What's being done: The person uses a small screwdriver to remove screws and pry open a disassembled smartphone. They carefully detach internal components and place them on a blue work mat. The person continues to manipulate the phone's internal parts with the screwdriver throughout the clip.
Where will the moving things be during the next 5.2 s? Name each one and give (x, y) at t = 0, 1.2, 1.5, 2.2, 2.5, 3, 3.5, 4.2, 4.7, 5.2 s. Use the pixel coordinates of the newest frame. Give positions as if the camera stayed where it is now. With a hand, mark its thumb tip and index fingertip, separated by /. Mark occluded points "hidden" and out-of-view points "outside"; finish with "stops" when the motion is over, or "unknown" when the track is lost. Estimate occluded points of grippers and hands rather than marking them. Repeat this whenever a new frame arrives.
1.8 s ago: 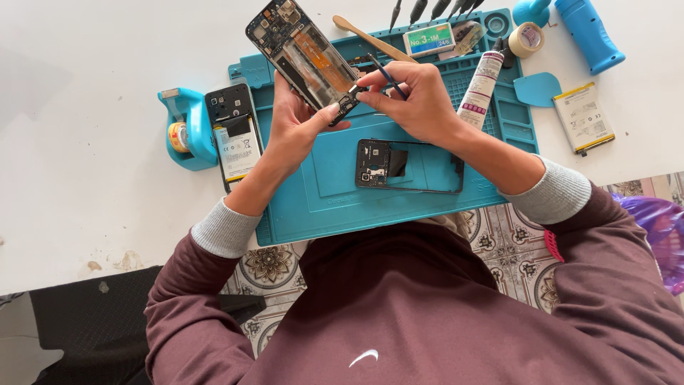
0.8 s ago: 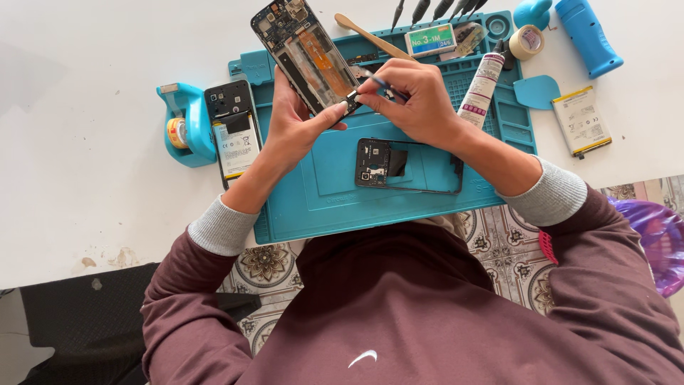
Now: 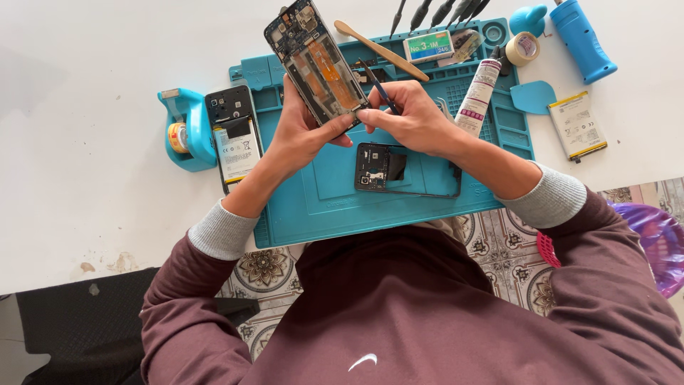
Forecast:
opened smartphone chassis: (317, 64) (320, 76) (322, 83) (322, 76) (311, 70) (311, 71) (316, 74) (317, 75) (318, 80) (327, 90)
thin blue-handled tool: (381, 89) (379, 106) (371, 118) (367, 124) (377, 116) (374, 118) (376, 118) (375, 118) (373, 117) (365, 121)
left hand: (346, 115)/(316, 71) (336, 109)/(321, 78) (337, 112)/(326, 80) (342, 118)/(321, 71) (336, 110)/(309, 65) (336, 107)/(310, 65) (341, 113)/(317, 73) (340, 116)/(316, 71) (336, 108)/(313, 75) (339, 111)/(324, 87)
right hand: (363, 115)/(371, 121) (365, 117)/(353, 104) (366, 125)/(350, 111) (367, 128)/(353, 115) (366, 123)/(355, 95) (359, 127)/(351, 106) (358, 130)/(348, 98) (354, 136)/(346, 106) (355, 129)/(346, 109) (360, 130)/(346, 114)

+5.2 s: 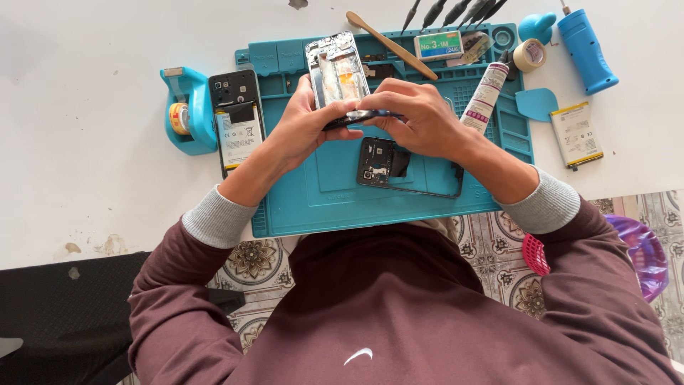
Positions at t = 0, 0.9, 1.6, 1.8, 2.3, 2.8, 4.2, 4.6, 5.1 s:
opened smartphone chassis: (339, 79) (335, 69) (339, 71) (345, 78) (346, 72) (314, 61) (376, 111) (376, 85) (369, 134)
thin blue-handled tool: (376, 113) (385, 112) (377, 120) (372, 127) (377, 135) (405, 91) (429, 48) hidden hidden
left hand: (350, 102)/(335, 76) (348, 108)/(330, 66) (346, 118)/(329, 62) (348, 118)/(333, 61) (350, 114)/(340, 65) (325, 80)/(321, 44) (359, 105)/(370, 83) (359, 102)/(358, 76) (354, 124)/(342, 110)
right hand: (370, 122)/(358, 104) (367, 118)/(365, 95) (370, 127)/(361, 108) (377, 125)/(362, 112) (383, 115)/(365, 105) (382, 103)/(384, 65) (403, 56)/(403, 40) (367, 137)/(377, 47) (377, 174)/(346, 115)

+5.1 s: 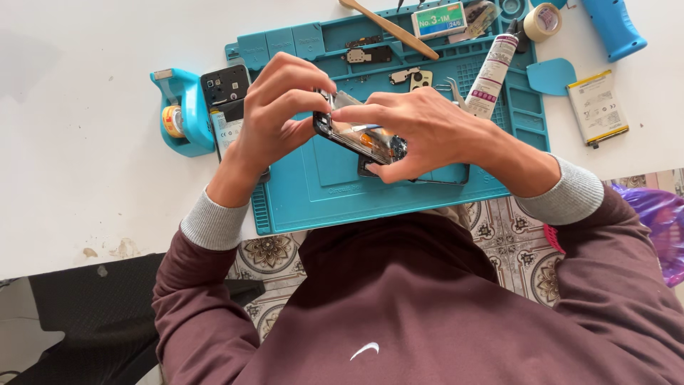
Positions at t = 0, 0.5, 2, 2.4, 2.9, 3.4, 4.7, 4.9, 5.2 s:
opened smartphone chassis: (360, 128) (363, 130) (371, 97) (379, 87) (352, 64) (283, 63) (293, 81) (292, 82) (303, 89)
thin blue-handled tool: hidden hidden (390, 83) (383, 82) (379, 64) (410, 56) (407, 31) (410, 48) (406, 52)
left hand: (343, 119)/(328, 106) (345, 126)/(329, 116) (337, 103)/(331, 94) (322, 66)/(334, 75) (279, 42)/(301, 51) (247, 52)/(305, 26) (295, 53)/(311, 50) (290, 49)/(308, 49) (301, 54)/(324, 57)
right hand: (374, 169)/(335, 110) (380, 168)/(335, 112) (391, 133)/(383, 50) (386, 126)/(383, 43) (379, 109)/(396, 22) (386, 71)/(389, 64) (397, 47)/(402, 34) (404, 79)/(416, 54) (408, 84)/(419, 68)

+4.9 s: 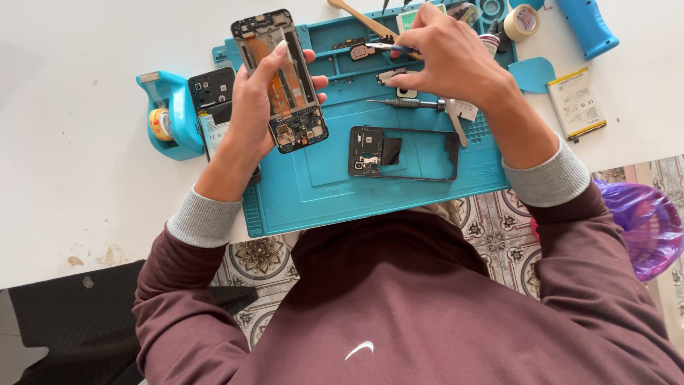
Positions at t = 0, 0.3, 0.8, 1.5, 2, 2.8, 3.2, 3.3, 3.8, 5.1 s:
opened smartphone chassis: (280, 81) (292, 88) (309, 101) (319, 111) (325, 118) (324, 120) stops
thin blue-handled tool: (395, 48) (392, 52) (400, 45) (416, 30) (399, 58) (392, 60) (396, 53) (392, 55) (384, 70) (375, 75)
small black and silver phone component: (388, 77) (384, 78) (373, 59) (358, 59) (346, 73) (344, 75) (345, 78) stops
left hand: (278, 48)/(296, 49) (288, 53)/(312, 57) (323, 83)/(321, 67) (321, 74)/(331, 74) (336, 90)/(332, 81) (329, 82)/(327, 84) (327, 79)/(326, 85) (326, 79)/(325, 84) (330, 82)/(322, 89) (330, 82)/(325, 92)
right hand: (391, 79)/(401, 53) (395, 83)/(405, 68) (379, 61)/(375, 43) (374, 51)/(376, 39) (361, 76)/(367, 72) (358, 75)/(363, 72) (369, 66)/(364, 65) (371, 64)/(360, 66) (356, 81)/(358, 84) (352, 81)/(358, 88)

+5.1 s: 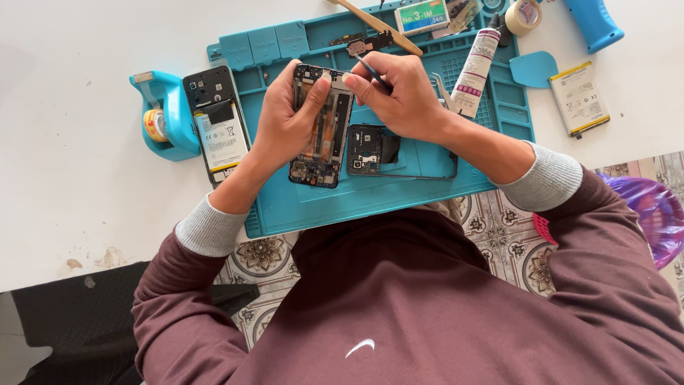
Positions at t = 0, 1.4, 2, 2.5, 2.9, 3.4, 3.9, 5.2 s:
thin blue-handled tool: (373, 73) (372, 69) (372, 75) (370, 72) (365, 60) (364, 66) (368, 77) (370, 79)
right hand: (349, 80)/(356, 87) (350, 85)/(355, 96) (348, 88)/(358, 98) (349, 90)/(360, 101) (355, 73)/(357, 93) (351, 77)/(357, 100) (345, 88)/(355, 99) (345, 113)/(359, 103)

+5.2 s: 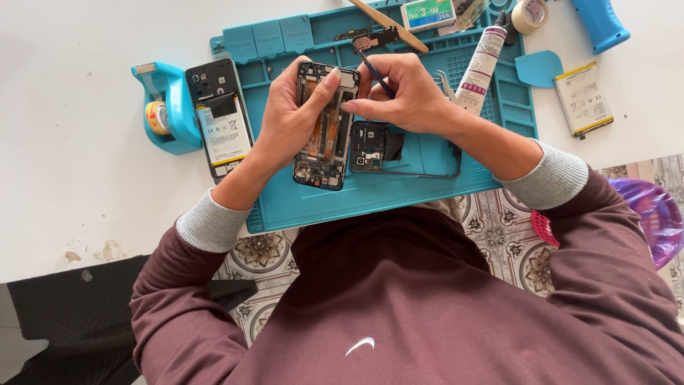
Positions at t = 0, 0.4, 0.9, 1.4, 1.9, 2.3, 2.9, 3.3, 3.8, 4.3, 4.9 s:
opened smartphone chassis: (326, 126) (325, 129) (326, 129) (324, 129) (318, 37) (294, 58) (291, 70) (320, 89) (327, 98) (290, 74) (220, 50)
thin blue-handled tool: (376, 75) (371, 71) (371, 62) (371, 67) (417, 18) (363, 128) (366, 94) (355, 106) (354, 106) (342, 141) (348, 199)
small black and silver phone component: (348, 78) (347, 84) (346, 79) (345, 81) (386, 17) (346, 104) (332, 125) (341, 148) (340, 157) (317, 127) (284, 85)
left hand: (333, 77)/(325, 91) (338, 83)/(326, 94) (322, 71)/(328, 91) (328, 75)/(329, 91) (182, 63)/(275, 26) (245, 60)/(293, 23) (278, 60)/(318, 43) (307, 80)/(335, 69) (321, 97)/(330, 78) (284, 68)/(317, 53) (157, 43)/(213, 0)
right hand: (351, 108)/(365, 98) (355, 86)/(362, 99) (358, 78)/(365, 97) (357, 82)/(363, 96) (392, 37)/(388, 54) (341, 143)/(337, 143) (352, 107)/(358, 97) (365, 111)/(324, 64) (365, 113)/(325, 65) (339, 142)/(316, 94) (355, 215)/(372, 180)

